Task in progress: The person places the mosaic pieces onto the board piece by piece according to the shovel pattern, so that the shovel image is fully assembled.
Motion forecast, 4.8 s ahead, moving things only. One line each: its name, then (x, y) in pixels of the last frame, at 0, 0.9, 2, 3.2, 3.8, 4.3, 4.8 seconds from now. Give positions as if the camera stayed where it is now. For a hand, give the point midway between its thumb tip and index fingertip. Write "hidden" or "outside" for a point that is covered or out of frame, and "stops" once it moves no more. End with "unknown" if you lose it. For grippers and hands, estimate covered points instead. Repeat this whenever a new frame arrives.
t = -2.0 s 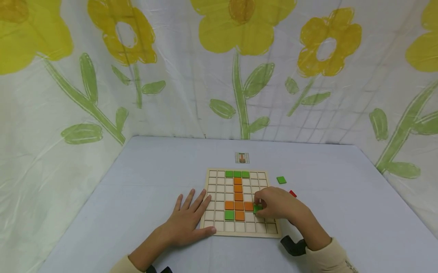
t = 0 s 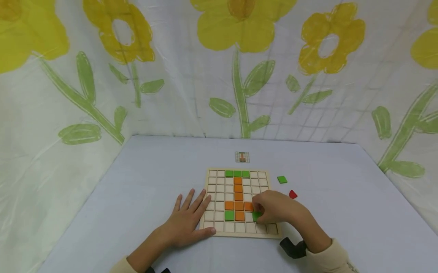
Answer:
green square tile: (282, 180) (281, 181) (284, 214) (271, 215) (239, 225) stops
red quarter-circle tile: (293, 195) (293, 195) (293, 195) (293, 195) (293, 195) (287, 198) (280, 202)
right hand: (255, 219) (271, 184) (267, 197) (268, 215) (236, 225) (277, 201) (273, 206)

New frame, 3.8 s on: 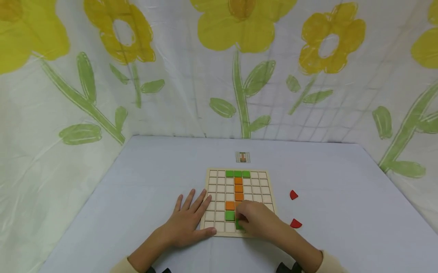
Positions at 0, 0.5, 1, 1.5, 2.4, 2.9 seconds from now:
red quarter-circle tile: (294, 195) (287, 198) (281, 202) (263, 211) (232, 226) (232, 226)
red quarter-circle tile: (296, 224) (296, 224) (296, 224) (296, 224) (292, 225) (285, 219)
right hand: (236, 225) (278, 201) (273, 206) (226, 231) (291, 234) (279, 222)

